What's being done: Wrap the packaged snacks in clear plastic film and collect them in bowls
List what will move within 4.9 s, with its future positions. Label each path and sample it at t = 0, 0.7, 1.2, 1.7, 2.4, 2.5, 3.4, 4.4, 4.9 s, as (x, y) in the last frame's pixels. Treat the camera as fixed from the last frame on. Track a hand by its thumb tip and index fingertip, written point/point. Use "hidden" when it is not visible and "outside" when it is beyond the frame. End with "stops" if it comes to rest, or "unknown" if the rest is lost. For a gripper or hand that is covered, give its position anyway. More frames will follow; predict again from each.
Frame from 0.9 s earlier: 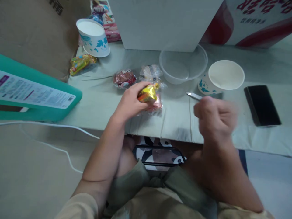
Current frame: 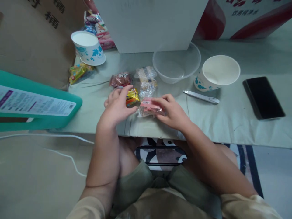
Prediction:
bright yellow snack packet: (132, 97) (125, 99) stops
pink snack packet: (152, 107) (180, 100) (182, 99) (170, 101) (182, 89) (182, 90) (170, 92) (174, 108) (174, 110)
white utility knife: (202, 97) (202, 97) (202, 97) (193, 95) (192, 94) (193, 95) (175, 100) (207, 108) (207, 108)
clear plastic film sheet: (151, 109) (181, 101) (182, 102) (172, 102) (183, 90) (184, 91) (172, 92) (170, 107) (167, 108)
left hand: (133, 106)/(131, 87) (184, 107)/(176, 82) (182, 107)/(181, 85) (170, 104)/(163, 93) (181, 86)/(172, 78) (181, 86)/(173, 77) (167, 91)/(160, 86) (156, 95)/(152, 95) (150, 97)/(148, 100)
right hand: (157, 113)/(149, 100) (186, 95)/(189, 80) (174, 106)/(185, 80) (195, 100)/(192, 91) (193, 99)/(191, 95) (195, 98)/(193, 95) (170, 102)/(173, 112) (183, 111)/(176, 93) (198, 104)/(189, 105)

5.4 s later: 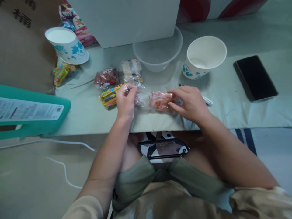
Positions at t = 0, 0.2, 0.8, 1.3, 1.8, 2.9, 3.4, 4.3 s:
pink snack packet: (161, 101) (163, 100) (161, 99) (162, 97) (200, 49) (155, 57) stops
clear plastic film sheet: (151, 99) (151, 99) (155, 110) (152, 109) (155, 112) (160, 110) (162, 113) (153, 103)
left hand: (139, 84)/(134, 92) (134, 83)/(129, 90) (149, 104)/(139, 104) (134, 104)/(134, 105) (130, 95)/(128, 98) (134, 95)/(145, 90) (140, 108)/(139, 100) (129, 101)/(129, 106)
right hand: (171, 102)/(167, 96) (176, 94)/(175, 97) (172, 106)/(164, 98) (158, 108)/(156, 85) (175, 65)/(186, 28) (179, 99)/(193, 73) (216, 80)/(213, 73) (189, 118)/(186, 119)

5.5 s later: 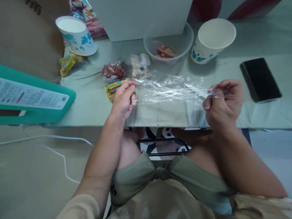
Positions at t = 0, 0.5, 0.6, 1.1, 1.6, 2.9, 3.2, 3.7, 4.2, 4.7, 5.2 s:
clear plastic film sheet: (170, 90) (167, 86) (168, 87) (173, 83) (174, 89) (174, 99) (172, 103) (165, 107) (163, 111) (162, 113) (166, 125)
left hand: (137, 83)/(136, 86) (144, 92)/(134, 76) (142, 90)/(135, 78) (149, 104)/(144, 91) (136, 83)/(134, 103) (155, 101)/(146, 114) (147, 101)/(144, 110) (142, 100)/(138, 96) (152, 106)/(147, 90) (149, 96)/(146, 89) (153, 106)/(153, 87)
right hand: (210, 88)/(216, 88) (204, 86)/(204, 85) (204, 85)/(205, 85) (205, 85)/(208, 87) (200, 91)/(208, 83) (209, 90)/(211, 85) (206, 98)/(208, 90) (172, 115)/(164, 111) (169, 120)/(163, 116) (172, 122)/(164, 120) (166, 120)/(163, 102)

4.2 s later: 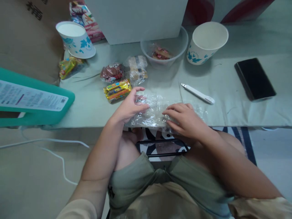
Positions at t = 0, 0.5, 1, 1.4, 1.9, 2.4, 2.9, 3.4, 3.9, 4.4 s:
clear plastic film sheet: (161, 111) (160, 113) (163, 124) (166, 89) (163, 87) (164, 104) (160, 108) (159, 104) (161, 105) (165, 92)
left hand: (149, 106)/(144, 91) (146, 96)/(143, 90) (149, 106)/(150, 87) (161, 98)/(162, 94) (151, 92)/(155, 85) (151, 88)/(152, 99) (150, 101)/(155, 82) (157, 105)/(158, 98) (149, 95)/(151, 101) (158, 99)/(154, 91)
right hand: (167, 120)/(161, 116) (170, 122)/(162, 120) (163, 120)/(160, 102) (165, 98)/(167, 93) (174, 97)/(169, 90) (182, 88)/(177, 85) (166, 99)/(168, 82) (165, 100)/(169, 98) (179, 93)/(174, 98) (171, 98)/(177, 98)

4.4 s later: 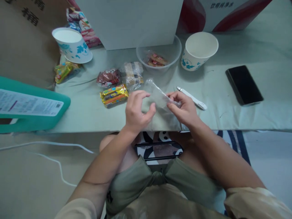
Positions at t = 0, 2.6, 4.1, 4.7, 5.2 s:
pale yellow snack packet: (133, 75) (159, 87) (157, 89) (154, 89) (160, 98)
white utility knife: (193, 99) (193, 99) (171, 90) (188, 91) (200, 95)
clear plastic film sheet: hidden (160, 85) (159, 93) (155, 91) (155, 94)
left hand: (153, 106)/(149, 98) (162, 98)/(160, 82) (158, 95)/(152, 84) (148, 87)/(142, 86) (148, 91)/(146, 93)
right hand: (165, 105)/(171, 105) (160, 96)/(165, 92) (174, 97)/(173, 102) (186, 97)/(188, 101) (175, 100)/(172, 84)

